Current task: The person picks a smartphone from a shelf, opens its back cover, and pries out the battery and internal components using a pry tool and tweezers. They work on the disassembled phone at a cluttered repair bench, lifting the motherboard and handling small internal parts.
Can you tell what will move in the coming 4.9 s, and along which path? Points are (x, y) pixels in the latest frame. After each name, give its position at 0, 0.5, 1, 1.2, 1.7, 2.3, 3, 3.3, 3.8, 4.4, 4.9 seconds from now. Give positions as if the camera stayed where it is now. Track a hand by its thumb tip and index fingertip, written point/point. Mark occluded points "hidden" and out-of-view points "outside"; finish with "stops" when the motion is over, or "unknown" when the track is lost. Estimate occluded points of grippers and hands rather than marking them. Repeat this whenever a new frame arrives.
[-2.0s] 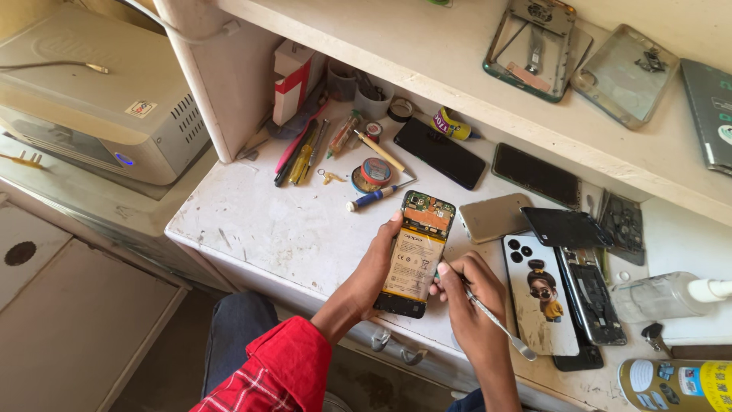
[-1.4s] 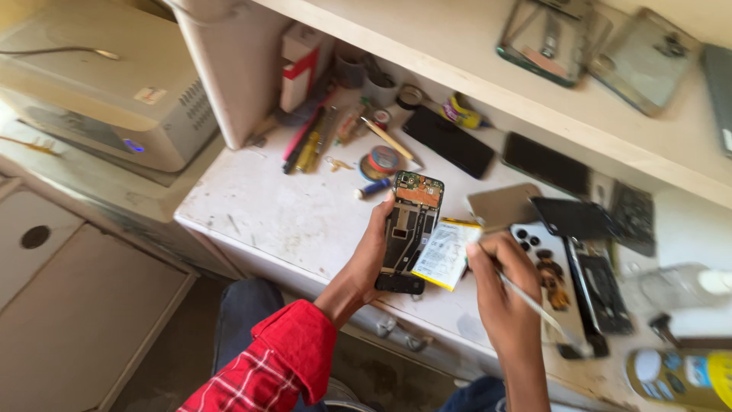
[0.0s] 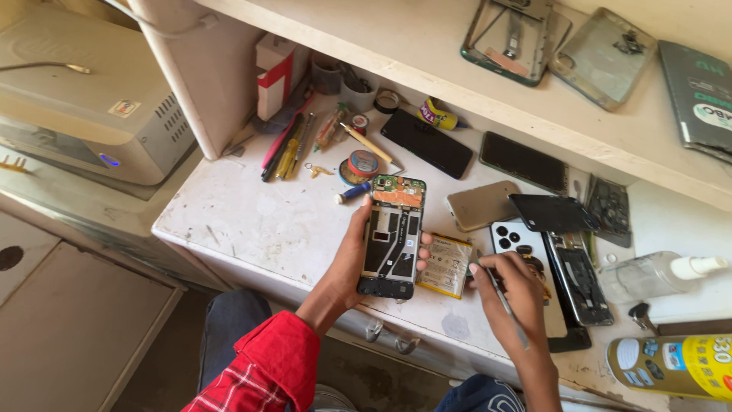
opened smartphone with exposed motherboard: (391, 237) (392, 237) (395, 239) (397, 241) (400, 246) (404, 248) (404, 253) (405, 252) (405, 253) (411, 253) (400, 249)
yellow-edged phone battery: (445, 265) (476, 261) (470, 266) (463, 263) stops
metal pry tool: (508, 307) (526, 293) (516, 298) (517, 295) (453, 318) (422, 306) stops
left hand: (365, 197)/(420, 217) (366, 198)/(419, 215) (370, 202)/(422, 218) (373, 201)/(426, 218) (376, 206)/(431, 222) (396, 232)/(422, 222) (399, 240)/(427, 221) (402, 240)/(429, 224) (402, 240)/(428, 227) (403, 238)/(434, 226) (395, 232)/(425, 225)
right hand: (475, 270)/(479, 269) (503, 257)/(508, 253) (493, 266)/(494, 258) (499, 265)/(501, 251) (444, 292)/(442, 263) (444, 286)/(436, 265) (414, 229)/(429, 192) (416, 227)/(432, 195) (417, 228)/(432, 196) (441, 237)/(457, 199) (474, 265)/(480, 243)

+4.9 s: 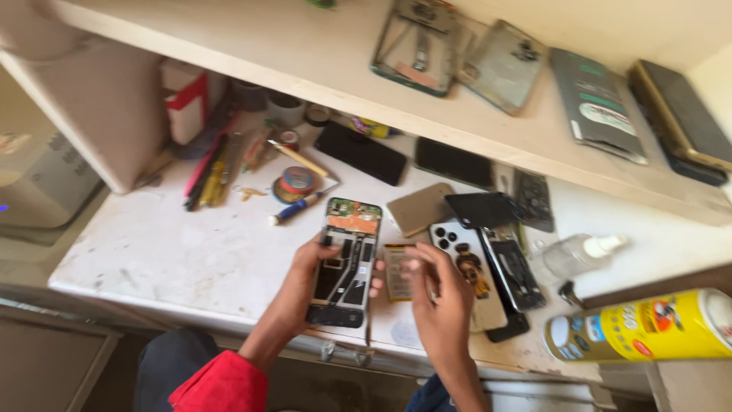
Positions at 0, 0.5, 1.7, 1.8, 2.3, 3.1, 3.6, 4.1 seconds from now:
opened smartphone with exposed motherboard: (344, 263) (347, 262) (353, 266) stops
yellow-green precision screwdriver: hidden hidden (473, 282) (456, 272) (384, 235) (377, 236) (370, 238) (370, 240)
left hand: (337, 247)/(367, 235) (336, 245)/(366, 233) (344, 250)/(375, 237) (344, 250)/(375, 237) (346, 252)/(376, 237) (350, 257)/(376, 238) stops
right hand: (418, 269)/(422, 247) (513, 232)/(520, 221) (484, 287)/(482, 274) (466, 275)/(480, 250) (392, 247)/(407, 213) (374, 235)/(391, 226) (373, 239)/(385, 229) (372, 247)/(387, 237)

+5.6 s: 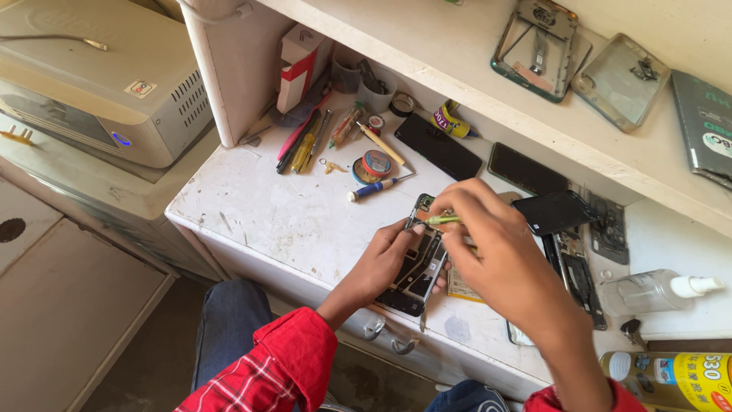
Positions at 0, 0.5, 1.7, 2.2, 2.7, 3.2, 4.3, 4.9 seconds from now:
opened smartphone with exposed motherboard: (417, 256) (419, 257) (422, 255) (418, 256) (419, 256) (420, 257) (430, 247) (431, 253)
yellow-green precision screwdriver: (441, 220) (441, 223) (456, 213) (432, 223) hidden hidden (346, 189) (357, 177)
right hand: (443, 224)/(441, 208) (449, 217)/(451, 202) (485, 191)/(472, 185) (426, 227)/(437, 222) (418, 222)/(432, 224) (411, 221)/(429, 221) (336, 205)/(344, 197) (343, 181)/(349, 179)

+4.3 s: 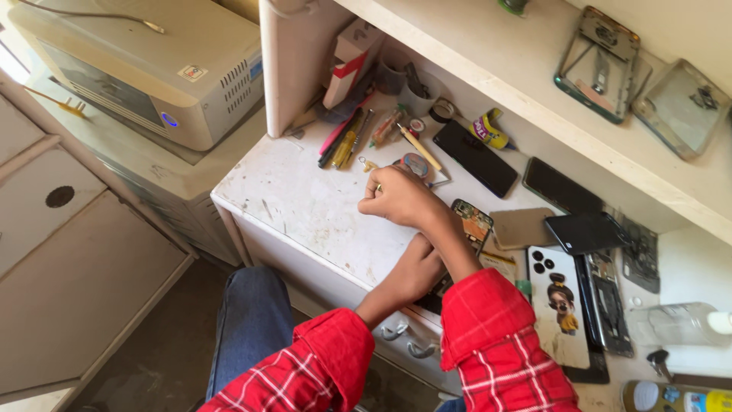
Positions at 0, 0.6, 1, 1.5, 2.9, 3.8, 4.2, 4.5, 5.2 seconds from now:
opened smartphone with exposed motherboard: (456, 254) (457, 261) (440, 259) (434, 259) (429, 284) (437, 274) (430, 272) (432, 274) (437, 276)
yellow-green precision screwdriver: (379, 189) (392, 178) (469, 274) (466, 369) (492, 340) (502, 329) (494, 329) (512, 304) (531, 274)
left hand: (448, 245)/(458, 241) (452, 240)/(456, 250) (437, 239)/(447, 237) (438, 231)/(452, 247) (429, 254)/(444, 267) (439, 245)/(457, 266) (432, 243)/(451, 267) (427, 241)/(454, 273) (441, 264)/(461, 254)
right hand: (367, 203)/(375, 197) (378, 181)/(383, 179) (458, 278)/(444, 256) (460, 367)/(451, 340) (517, 341)/(523, 318) (520, 334)/(528, 310) (510, 332)/(523, 309) (523, 306)/(542, 294) (538, 269)/(554, 263)

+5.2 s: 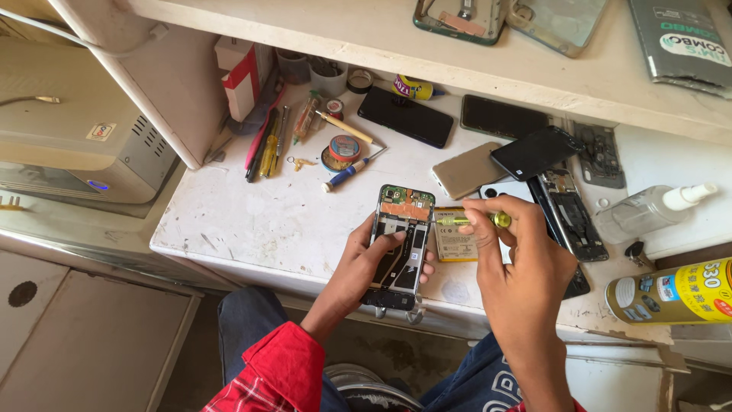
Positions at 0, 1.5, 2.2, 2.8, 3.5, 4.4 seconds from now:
yellow-green precision screwdriver: (467, 221) (470, 214) (474, 213) (477, 211) (469, 225) (446, 210)
right hand: (471, 214)/(485, 202) (484, 198)/(494, 195) (497, 194)/(502, 194) (502, 191)/(507, 192) (454, 224)/(466, 219) (455, 197)/(471, 199)

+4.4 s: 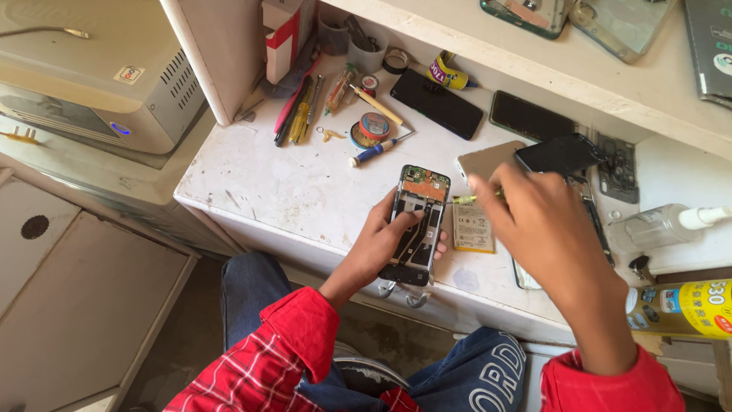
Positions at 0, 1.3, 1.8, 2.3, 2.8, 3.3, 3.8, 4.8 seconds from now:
yellow-green precision screwdriver: (471, 199) (466, 191) (457, 194) (462, 187) (465, 186) (472, 183) (463, 190) (470, 188)
right hand: (482, 187)/(497, 192) (468, 169)/(489, 168) (463, 173)/(475, 170) (455, 185)/(465, 168) (463, 181)/(475, 171) (455, 188)/(455, 173) (452, 198)/(456, 185) (466, 185)/(474, 170)

